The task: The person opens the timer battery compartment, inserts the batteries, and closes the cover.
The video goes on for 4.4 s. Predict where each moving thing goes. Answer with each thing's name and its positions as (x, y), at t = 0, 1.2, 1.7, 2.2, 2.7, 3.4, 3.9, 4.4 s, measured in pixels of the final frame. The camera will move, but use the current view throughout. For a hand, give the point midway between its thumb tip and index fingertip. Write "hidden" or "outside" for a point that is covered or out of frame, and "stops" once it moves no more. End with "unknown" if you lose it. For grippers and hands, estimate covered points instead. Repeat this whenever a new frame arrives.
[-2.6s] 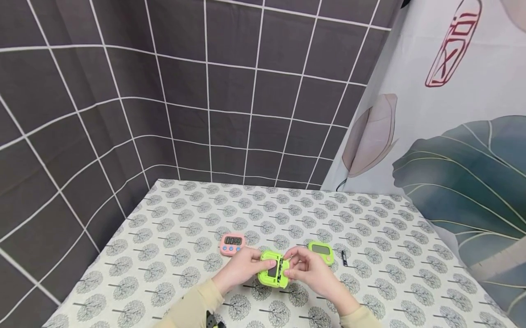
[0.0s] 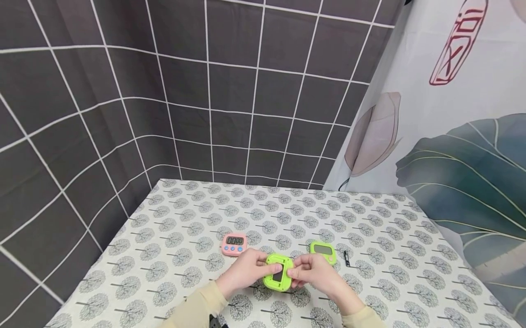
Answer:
green digital timer: (278, 272) (279, 267) (279, 265) (281, 257) stops
left hand: (286, 270) (286, 263) (283, 260) stops
right hand: (291, 273) (291, 265) (290, 264) (290, 265) (288, 269) (284, 273) (280, 270) (286, 262)

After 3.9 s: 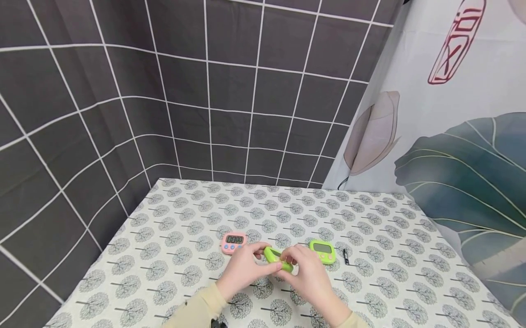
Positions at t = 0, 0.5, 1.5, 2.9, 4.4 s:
green digital timer: (277, 259) (280, 259) (281, 259) (281, 248) (277, 251)
left hand: (282, 258) (282, 258) (282, 257) (276, 249) (273, 260)
right hand: (280, 269) (286, 260) (292, 263) (292, 252) (287, 255)

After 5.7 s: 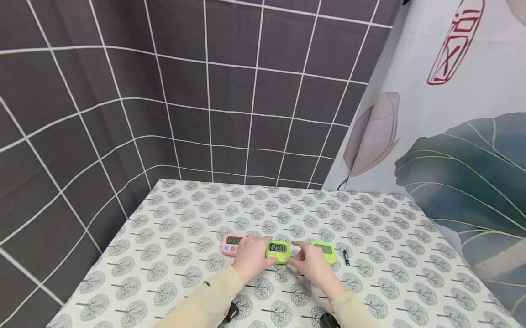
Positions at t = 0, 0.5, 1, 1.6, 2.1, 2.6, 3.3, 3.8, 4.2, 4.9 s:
green digital timer: (324, 251) (319, 249) (322, 251) (322, 253) (322, 253) (320, 252) (317, 247) (315, 247) (311, 244) (312, 243)
left hand: (278, 251) (294, 250) (312, 252) (322, 257) (321, 254) (319, 254) (317, 249) (315, 246) (311, 241) (311, 239)
right hand: (293, 253) (318, 251) (334, 253) (337, 254) (336, 255) (332, 253) (329, 248) (326, 246) (322, 245) (316, 245)

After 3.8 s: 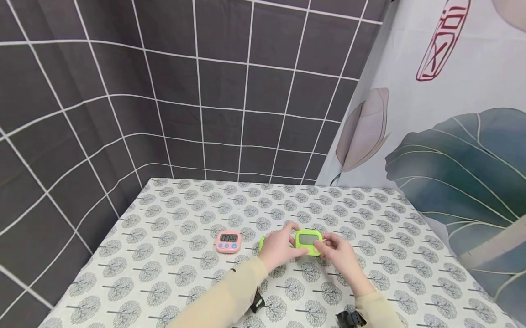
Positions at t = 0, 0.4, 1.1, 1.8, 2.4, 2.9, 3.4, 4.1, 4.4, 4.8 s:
green digital timer: (308, 242) (305, 240) (305, 238) (299, 237) (296, 233) (295, 234) (293, 236) stops
left hand: (308, 241) (304, 237) (304, 234) (305, 237) (300, 235) (299, 236) (296, 236) (294, 237) stops
right hand: (320, 241) (316, 240) (309, 241) (303, 246) (298, 244) (304, 228) (300, 237) stops

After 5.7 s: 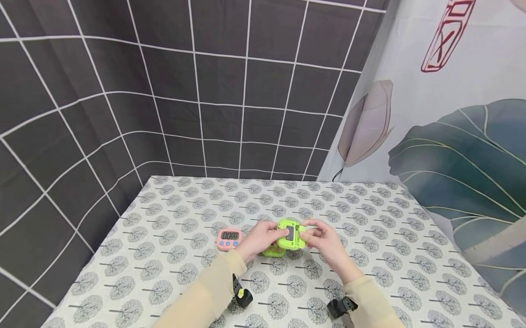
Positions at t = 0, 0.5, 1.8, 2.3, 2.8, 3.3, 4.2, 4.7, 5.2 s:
green battery cover: (302, 237) (307, 248) (312, 270) stops
black AAA battery: (341, 244) (341, 244) (341, 244) (341, 244) (341, 244) (341, 247) (321, 241) (308, 242) (301, 244)
right hand: (304, 231) (309, 243) (313, 267) (328, 245) (352, 245) (346, 251) (323, 244) (310, 244) (303, 245)

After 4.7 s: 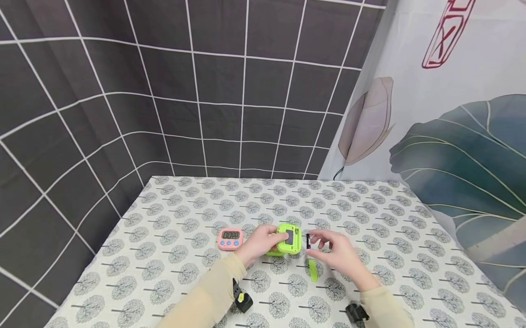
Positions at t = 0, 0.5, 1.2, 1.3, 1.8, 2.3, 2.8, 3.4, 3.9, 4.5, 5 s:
green digital timer: (288, 239) (287, 239) (288, 239) (287, 239) (288, 241) (291, 247) stops
black AAA battery: (308, 241) (301, 243) (296, 245) (296, 245) (296, 242) (300, 248) stops
left hand: (293, 237) (292, 237) (292, 238) (292, 238) (293, 238) (295, 247) (297, 247) (298, 248) (298, 248) stops
right hand: (311, 243) (304, 244) (299, 249) (299, 249) (300, 247) (301, 245) (301, 248) (303, 248) (302, 248) (302, 246) (307, 250)

